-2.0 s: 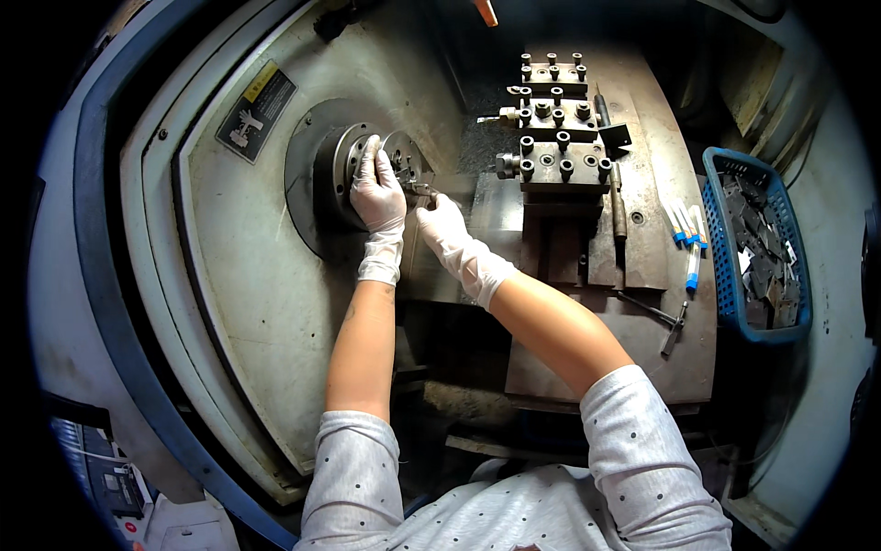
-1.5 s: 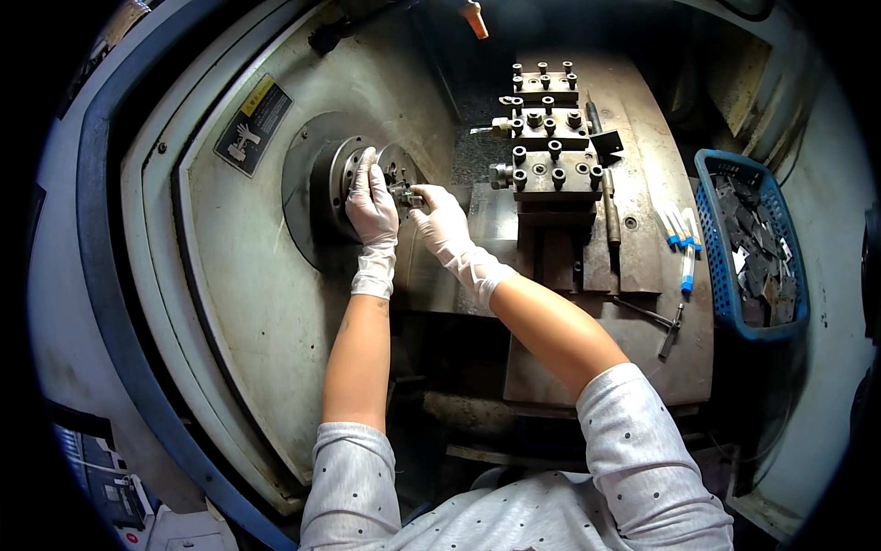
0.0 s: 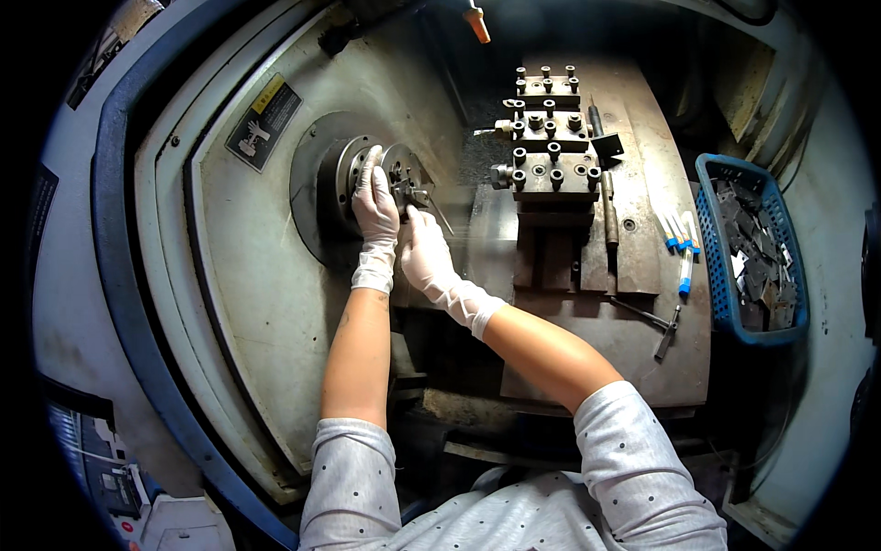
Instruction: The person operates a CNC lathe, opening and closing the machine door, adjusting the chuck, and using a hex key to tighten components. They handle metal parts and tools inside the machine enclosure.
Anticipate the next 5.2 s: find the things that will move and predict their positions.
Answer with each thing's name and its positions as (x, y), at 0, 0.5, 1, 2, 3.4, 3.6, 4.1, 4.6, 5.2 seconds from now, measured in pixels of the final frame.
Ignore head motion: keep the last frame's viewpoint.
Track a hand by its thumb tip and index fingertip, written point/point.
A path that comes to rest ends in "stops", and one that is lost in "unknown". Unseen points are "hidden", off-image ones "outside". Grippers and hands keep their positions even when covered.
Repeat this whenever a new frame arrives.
L-shaped hex key: (439, 215) (429, 203) (427, 198) (424, 199) (413, 196) (412, 198) (434, 207) (436, 219) (436, 219)
left hand: (376, 168)/(377, 150) (378, 169)/(380, 150) (378, 169)/(381, 150) (396, 205)/(385, 144) unknown
right hand: (409, 240)/(411, 208) (429, 234)/(428, 208) (434, 219)/(434, 196) (424, 215)/(432, 198) (395, 219)/(411, 189) (394, 219)/(411, 188) (424, 219)/(447, 194) (557, 345)/(548, 305) (751, 442)/(758, 433)

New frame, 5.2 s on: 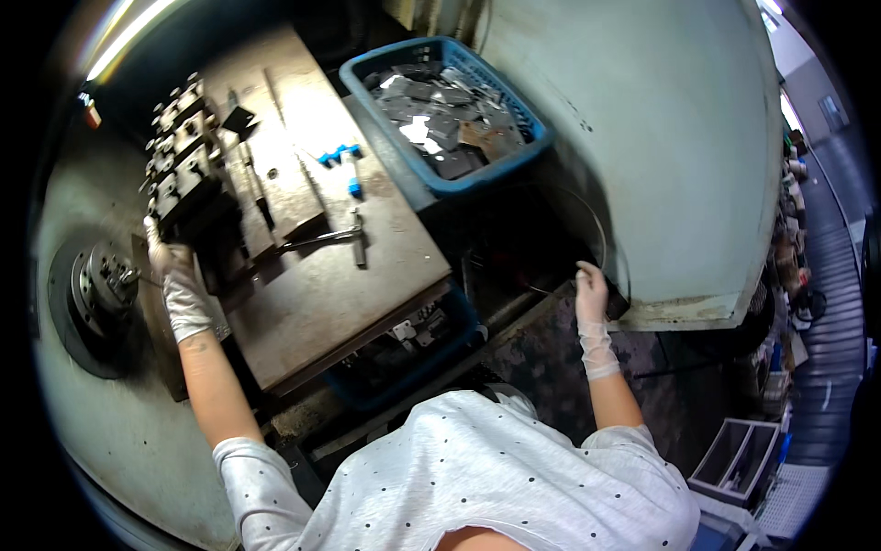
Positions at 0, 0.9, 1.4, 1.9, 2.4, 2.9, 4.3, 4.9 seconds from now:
large open-end wrench: hidden (490, 276) (426, 248) (216, 324) (207, 296) (216, 267) (214, 273) (209, 252)
left hand: (151, 215)/(160, 223) (149, 207)/(156, 208) (276, 351)/(267, 302) (187, 287)/(205, 278) (186, 256)/(208, 250) (198, 243)/(211, 238) (195, 244)/(220, 245) (224, 285)/(244, 281)
right hand: (578, 267)/(581, 256) (481, 290)/(483, 287) (435, 307)/(417, 283) (237, 372)/(234, 358) (219, 367)/(219, 331) (236, 337)/(257, 311) (277, 381)/(246, 355) (364, 284)/(347, 264)

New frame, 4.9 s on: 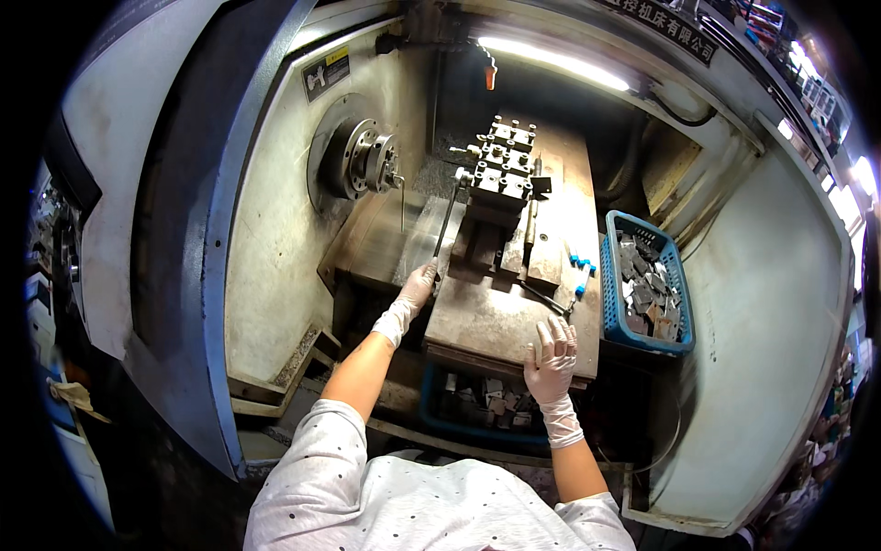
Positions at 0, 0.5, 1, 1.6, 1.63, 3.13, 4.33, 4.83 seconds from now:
large open-end wrench: (445, 231) (444, 233) (379, 323) (574, 445) (572, 445) hidden hidden hidden
left hand: (436, 259)/(442, 271) (433, 268)/(435, 277) (389, 372)/(396, 377) (544, 464)/(533, 458) (546, 462)/(536, 454) unknown
right hand: (539, 344)/(545, 323) (543, 350)/(545, 334) (527, 364)/(529, 347) (571, 437)/(556, 443) (573, 434)/(559, 442) (374, 494)/(368, 483) unknown

